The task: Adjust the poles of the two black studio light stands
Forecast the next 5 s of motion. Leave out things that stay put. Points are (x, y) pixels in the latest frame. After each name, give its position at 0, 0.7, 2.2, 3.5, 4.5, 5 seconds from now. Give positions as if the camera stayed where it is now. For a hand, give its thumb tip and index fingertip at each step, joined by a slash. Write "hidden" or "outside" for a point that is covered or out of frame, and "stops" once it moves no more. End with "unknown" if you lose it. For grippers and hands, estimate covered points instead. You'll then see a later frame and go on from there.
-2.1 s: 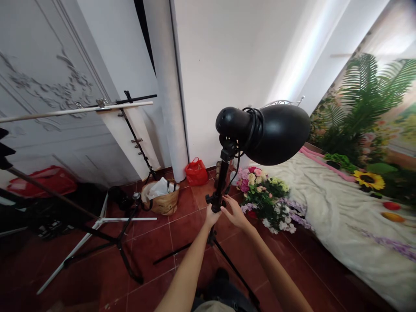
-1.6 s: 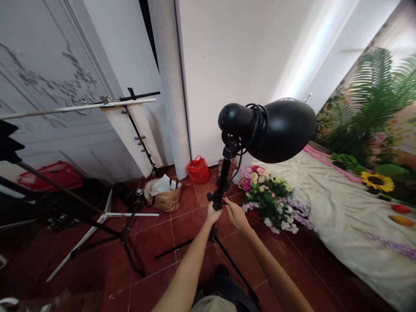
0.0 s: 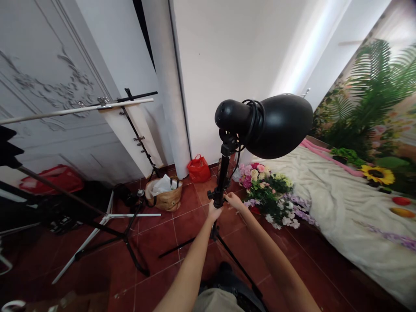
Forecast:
left hand: (224, 207)/(222, 201) (225, 207)/(224, 201) (222, 208)/(220, 203) (293, 308)/(291, 300) unknown
right hand: (223, 195)/(225, 199) (229, 202)/(225, 196) (228, 205)/(226, 208) unknown

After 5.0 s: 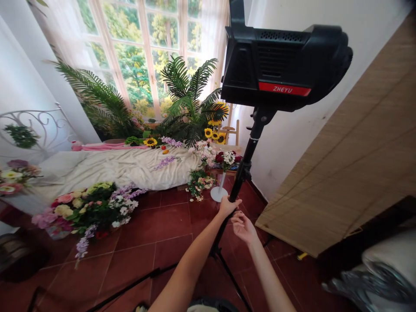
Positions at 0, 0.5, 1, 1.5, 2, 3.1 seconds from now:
right hand: (239, 213)/(242, 213) (238, 212)/(245, 216) (238, 214)/(245, 217) (237, 213)/(241, 217) (238, 216)/(237, 216) (235, 168)/(236, 166)

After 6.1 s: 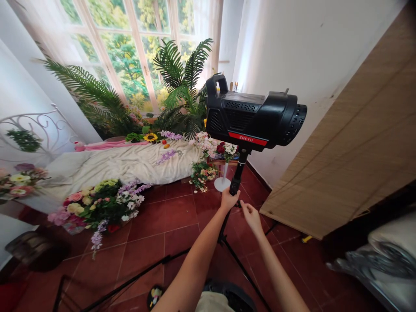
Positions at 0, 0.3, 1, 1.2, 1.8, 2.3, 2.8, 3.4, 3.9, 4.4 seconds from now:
black light stand with ZHEYU LED light: (238, 175) (238, 175) (237, 175) (237, 175) (237, 175) (237, 176) (237, 177) (237, 178) (237, 187) (237, 187)
left hand: (240, 191)/(237, 195) (239, 192)/(236, 195) (239, 191)/(237, 195) (239, 192)/(237, 195) (239, 191)/(237, 195) (239, 192)/(237, 195) (240, 191)/(238, 194) (241, 193)/(236, 193) (206, 239)/(208, 242) outside
right hand: (241, 204)/(240, 210) (242, 202)/(237, 212) (242, 200)/(241, 210) (241, 202)/(244, 211) (242, 203)/(245, 212) (242, 205)/(242, 208) (242, 204)/(241, 210) (243, 205)/(241, 210) (240, 207)/(239, 213) (207, 259)/(207, 258)

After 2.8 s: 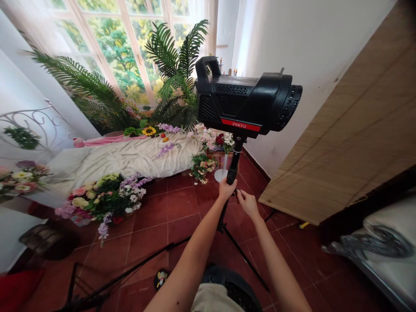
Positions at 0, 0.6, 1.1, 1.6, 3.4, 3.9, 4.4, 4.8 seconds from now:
black light stand with ZHEYU LED light: (233, 166) (233, 167) (234, 177) (234, 177) hidden hidden hidden hidden
left hand: (236, 181)/(234, 184) (237, 183)/(233, 183) (203, 226)/(205, 229) outside outside outside outside outside
right hand: (238, 192)/(237, 198) (239, 194)/(237, 199) (236, 196)/(235, 202) (204, 244)/(205, 244) outside outside outside outside

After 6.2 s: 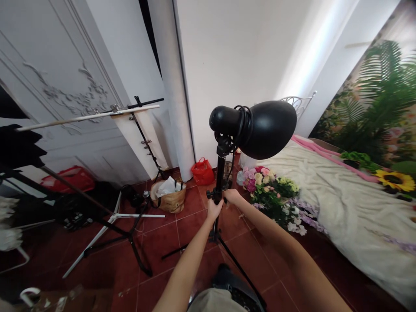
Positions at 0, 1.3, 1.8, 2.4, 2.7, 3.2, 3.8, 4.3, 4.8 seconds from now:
black light stand with dome lamp: (219, 179) (221, 177) (221, 167) (222, 154) (222, 154) (221, 157) stops
right hand: (223, 196)/(223, 192) (213, 196)/(214, 192) (215, 184)/(216, 183) (213, 164)/(214, 163) (213, 165)/(214, 163) (217, 177)/(217, 165) (229, 197)/(224, 197) (225, 196)/(224, 202) (226, 195)/(223, 198)

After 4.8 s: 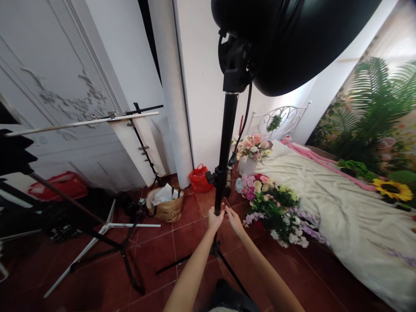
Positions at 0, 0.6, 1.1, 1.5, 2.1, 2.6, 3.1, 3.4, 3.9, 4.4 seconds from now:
right hand: (227, 208)/(223, 210) (222, 206)/(224, 214) (230, 216)/(225, 209) (229, 215)/(223, 209) (225, 214)/(224, 211) (226, 215)/(225, 214) (226, 213)/(224, 214) (226, 213)/(222, 213) (226, 212)/(221, 213) (224, 208)/(225, 217)

